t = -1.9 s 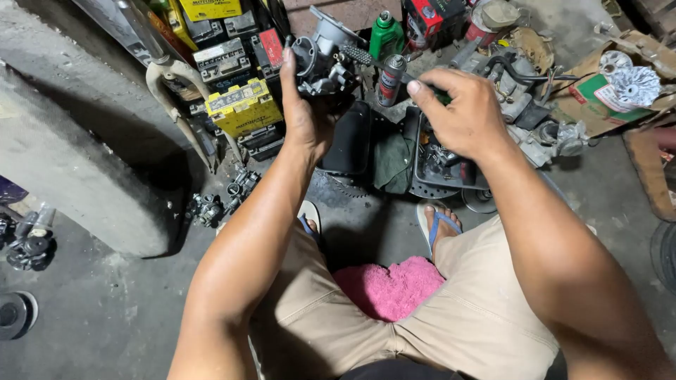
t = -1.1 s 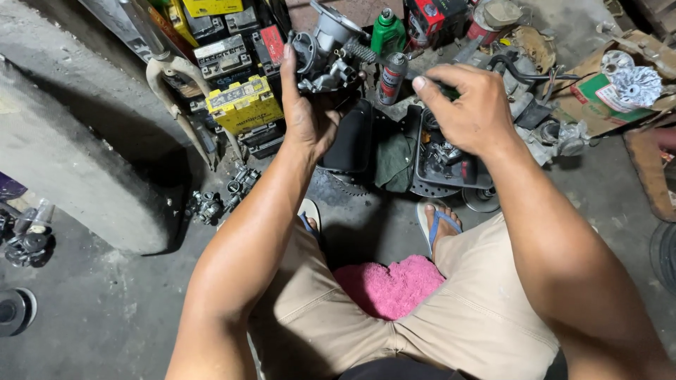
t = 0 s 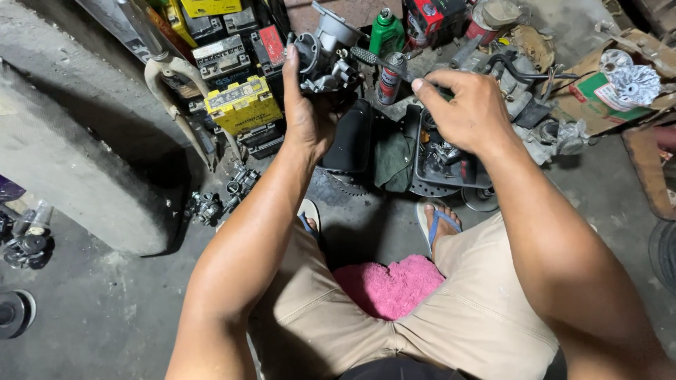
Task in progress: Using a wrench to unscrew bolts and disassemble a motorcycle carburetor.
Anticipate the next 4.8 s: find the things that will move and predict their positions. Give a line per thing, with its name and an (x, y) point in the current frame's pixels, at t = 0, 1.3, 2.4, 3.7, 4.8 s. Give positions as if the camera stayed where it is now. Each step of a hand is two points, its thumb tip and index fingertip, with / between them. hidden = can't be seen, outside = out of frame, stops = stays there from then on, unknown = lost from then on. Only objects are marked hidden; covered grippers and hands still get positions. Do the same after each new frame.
silver metal carburetor: (325, 55) (331, 43) (334, 51) (344, 54) (369, 70)
small cleaning brush: (406, 75) (399, 71) (405, 82) (402, 85) (415, 95)
left hand: (289, 50)/(321, 53) (328, 63)/(302, 72) (363, 74)/(302, 48) (366, 80)/(308, 53) (357, 67)/(332, 77)
right hand: (417, 83)/(420, 83) (414, 83)/(419, 81) (414, 92)/(431, 85) (413, 91)/(435, 91) (424, 99)/(440, 85)

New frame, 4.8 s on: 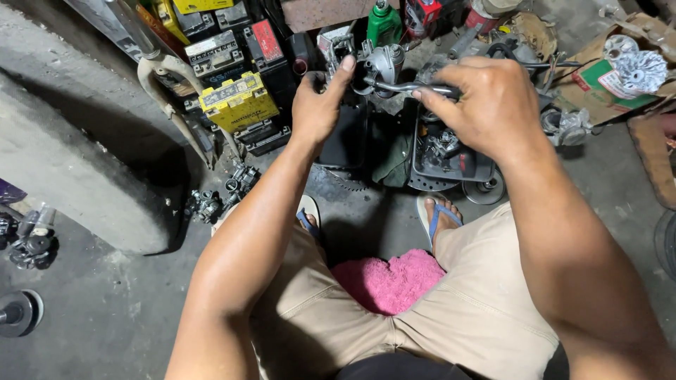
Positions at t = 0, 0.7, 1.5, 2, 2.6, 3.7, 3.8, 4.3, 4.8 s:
small cleaning brush: (410, 89) (411, 65) (408, 78) (419, 76) (417, 84) (412, 94) (418, 85) (422, 75) (404, 96)
left hand: (349, 61)/(326, 72) (331, 54)/(335, 66) (336, 57)/(319, 78) (347, 58)/(307, 73) (344, 56)/(330, 77) (361, 67)/(333, 81) (349, 59)/(335, 81) (333, 54)/(333, 77) (358, 65)/(325, 77)
right hand: (419, 93)/(436, 77) (423, 71)/(433, 74) (420, 82)/(436, 81) (433, 79)/(458, 70) (424, 85)/(449, 73) (417, 97)/(439, 79) (422, 87)/(445, 73) (433, 79)/(456, 72) (413, 102)/(429, 101)

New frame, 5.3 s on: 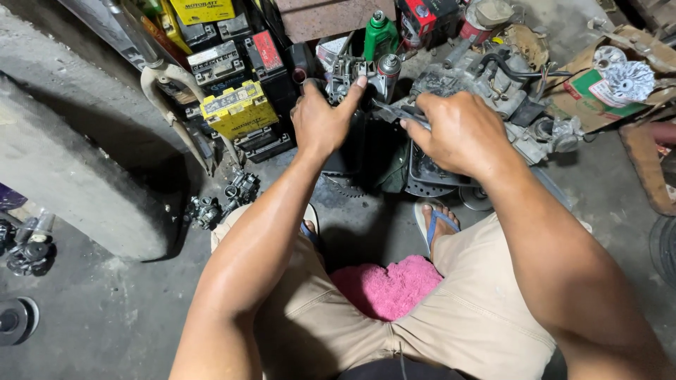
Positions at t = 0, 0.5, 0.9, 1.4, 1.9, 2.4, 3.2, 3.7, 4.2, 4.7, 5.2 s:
silver metal carburetor: (349, 79) (344, 72) (333, 64) (334, 71) (333, 69) (331, 69) (335, 68) stops
small cleaning brush: (399, 113) (405, 104) (416, 109) (374, 146) (385, 123) (403, 84) (395, 98) (404, 93) (392, 101) (388, 107) (395, 97)
left hand: (361, 80)/(314, 83) (348, 67)/(317, 76) (309, 52)/(288, 78) (314, 57)/(291, 82) (310, 57)/(295, 81) (324, 58)/(294, 75) (339, 66)/(307, 78) (351, 72)/(303, 69) (349, 72)/(297, 63) (347, 72)/(306, 62) (348, 70)/(310, 66)
right hand: (406, 125)/(432, 122) (418, 105)/(443, 123) (418, 108)/(422, 112) (384, 152)/(381, 144) (393, 135)/(391, 121) (425, 94)/(426, 78) (396, 106)/(420, 109) (414, 94)/(426, 87) (398, 99)/(438, 133) (393, 107)/(400, 141) (399, 100)/(415, 97)

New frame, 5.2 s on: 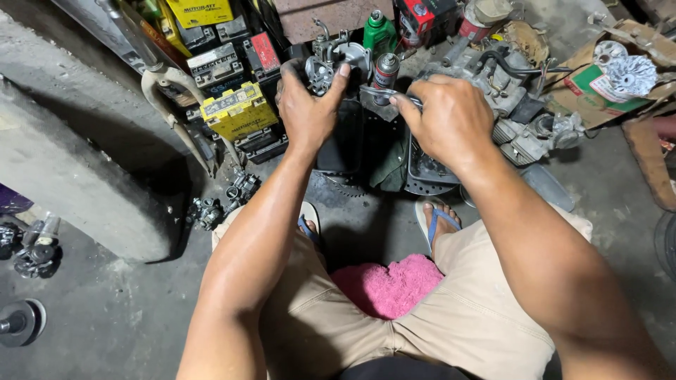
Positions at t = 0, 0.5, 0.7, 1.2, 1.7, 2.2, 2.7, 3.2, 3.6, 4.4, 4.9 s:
silver metal carburetor: (335, 65) (329, 65) (333, 67) (329, 65) (329, 64) (326, 62) (323, 58) (324, 57) (319, 54) stops
small cleaning brush: (391, 95) (379, 104) (388, 101) (387, 94) (386, 96) (383, 102) (391, 91) (392, 85) (392, 89) (390, 84) (389, 90)
left hand: (343, 69)/(306, 66) (336, 67)/(279, 62) (341, 68)/(303, 68) (335, 66)/(286, 64) (336, 65)/(290, 65) (332, 65)/(297, 68) (334, 66)/(294, 64) (329, 63)/(286, 60) (320, 61)/(289, 57) (308, 57)/(285, 59) (293, 58)/(263, 66)
right hand: (395, 97)/(411, 94) (384, 109)/(416, 137) (393, 105)/(408, 102) (399, 98)/(421, 120) (391, 102)/(408, 100) (388, 117)/(398, 116) (402, 104)/(408, 98) (402, 87)/(423, 102) (406, 93)/(430, 113) (405, 88)/(422, 100) (405, 93)/(414, 101)

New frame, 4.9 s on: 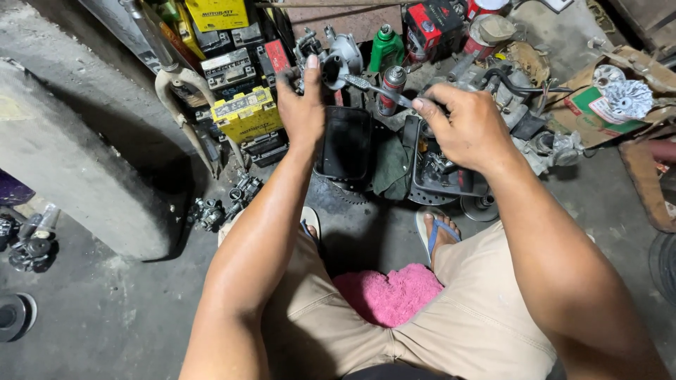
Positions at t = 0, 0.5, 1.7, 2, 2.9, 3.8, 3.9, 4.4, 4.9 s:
silver metal carburetor: (330, 62) (333, 65) (343, 73) stops
small cleaning brush: (401, 99) (402, 99) (406, 94) stops
left hand: (311, 64)/(278, 71) (314, 64)/(287, 71) (323, 67)/(323, 77) (322, 67)/(300, 76) (323, 66)/(312, 75) (322, 64)/(319, 77) (321, 65)/(314, 77) (332, 70)/(314, 76) (326, 67)/(325, 77)
right hand: (417, 103)/(425, 111) (418, 103)/(428, 115) (419, 99)/(426, 109) (426, 92)/(428, 100) (419, 99)/(425, 108) (421, 96)/(428, 102) stops

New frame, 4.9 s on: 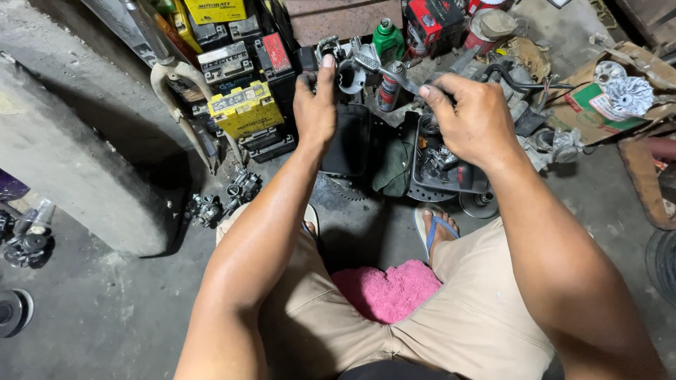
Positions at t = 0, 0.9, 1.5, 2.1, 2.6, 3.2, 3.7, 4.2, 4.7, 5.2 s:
silver metal carburetor: (345, 69) (349, 71) (354, 75) (357, 77) (351, 75) (348, 63) (346, 53) (355, 48) (341, 53) (335, 60)
small cleaning brush: (410, 85) (409, 91) (411, 95) (404, 103) (418, 98) (396, 105) (392, 107) (401, 97) (401, 102) (394, 99)
left hand: (326, 61)/(325, 71) (328, 63)/(328, 78) (342, 66)/(327, 79) (348, 69)/(320, 73) (341, 65)/(326, 79) (353, 73)/(317, 56) (347, 78)/(305, 46) (369, 88)/(313, 44) (344, 73)/(329, 47) (338, 74)/(329, 50)
right hand: (425, 88)/(427, 98) (422, 93)/(428, 100) (420, 94)/(437, 85) (415, 103)/(435, 111) (431, 96)/(447, 90) (402, 116)/(412, 116) (397, 122)/(400, 129) (402, 108)/(403, 108) (401, 111)/(403, 113) (398, 105)/(395, 110)

